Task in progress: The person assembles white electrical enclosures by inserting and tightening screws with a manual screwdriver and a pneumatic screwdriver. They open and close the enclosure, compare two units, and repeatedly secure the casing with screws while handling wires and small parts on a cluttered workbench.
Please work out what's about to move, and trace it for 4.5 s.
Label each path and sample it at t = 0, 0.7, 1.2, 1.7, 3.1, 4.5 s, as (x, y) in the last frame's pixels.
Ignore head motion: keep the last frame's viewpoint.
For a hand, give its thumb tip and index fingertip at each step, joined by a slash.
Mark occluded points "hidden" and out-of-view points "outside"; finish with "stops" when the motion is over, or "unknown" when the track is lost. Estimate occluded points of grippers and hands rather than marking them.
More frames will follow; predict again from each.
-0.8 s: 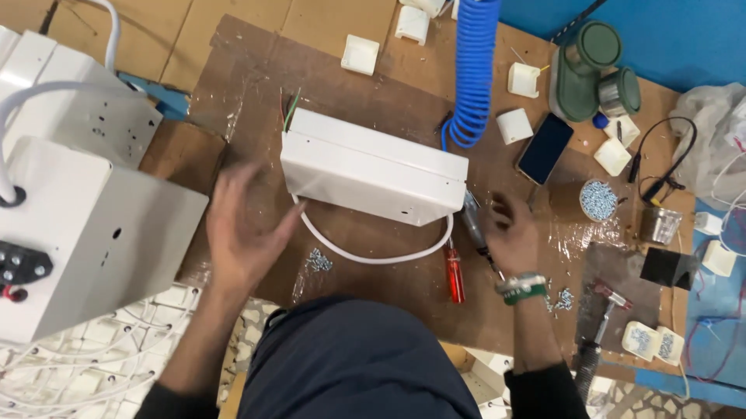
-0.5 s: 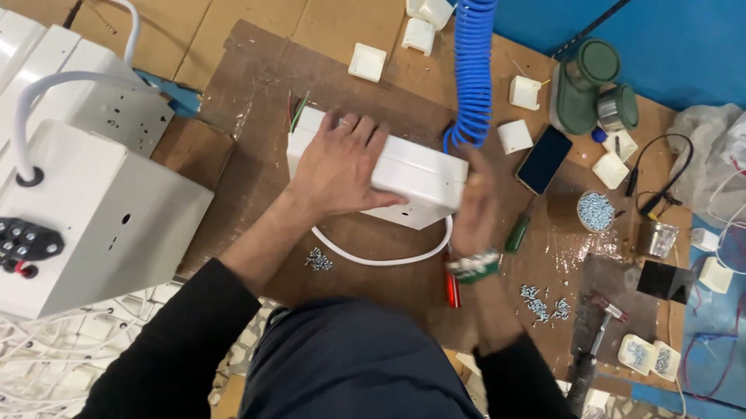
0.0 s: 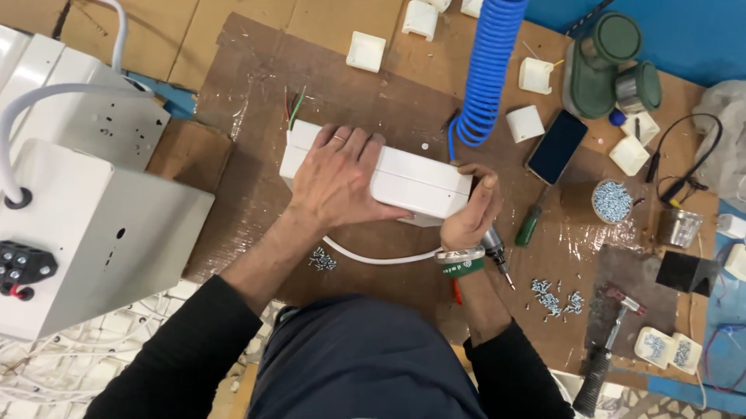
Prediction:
white metal enclosure with cable: (377, 175) (373, 184) (356, 161) (369, 173) (359, 171) (354, 168)
red-headed hammer with black grip: (608, 340) (608, 340) (603, 348) (650, 227) (280, 127) (519, 245)
left hand: (402, 219)/(375, 139) (404, 224)/(373, 145) (388, 206)/(355, 132) (410, 216)/(370, 144) (409, 210)/(379, 126) (384, 204)/(355, 129)
right hand: (493, 180)/(461, 172) (510, 262)/(520, 257) (572, 346)/(610, 335) (606, 239)/(622, 208) (354, 117)/(342, 88) (493, 281)/(514, 267)

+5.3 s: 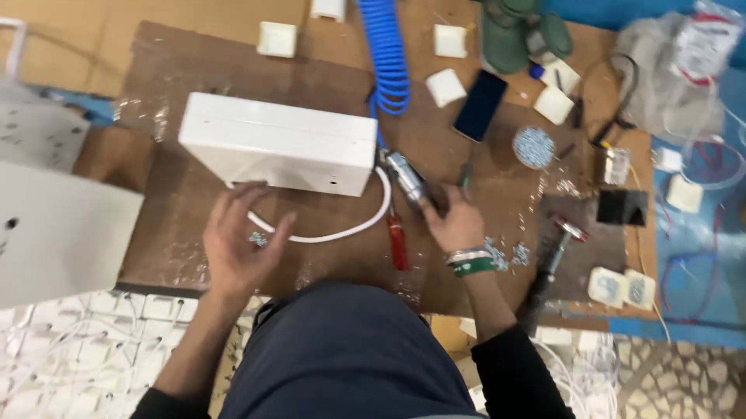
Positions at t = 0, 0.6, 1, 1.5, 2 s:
silver pneumatic screwdriver with blue coiled hose: (409, 182) (447, 163) (481, 170) (522, 154) (506, 145)
left hand: (290, 217)/(266, 190) (238, 249)/(232, 238) (250, 246)/(243, 246) (308, 229)/(321, 219) (333, 188)/(348, 180)
right hand: (429, 206)/(450, 186) (426, 183)/(423, 175) (434, 185)/(432, 168) (468, 144)/(467, 122) (443, 123)/(462, 107)

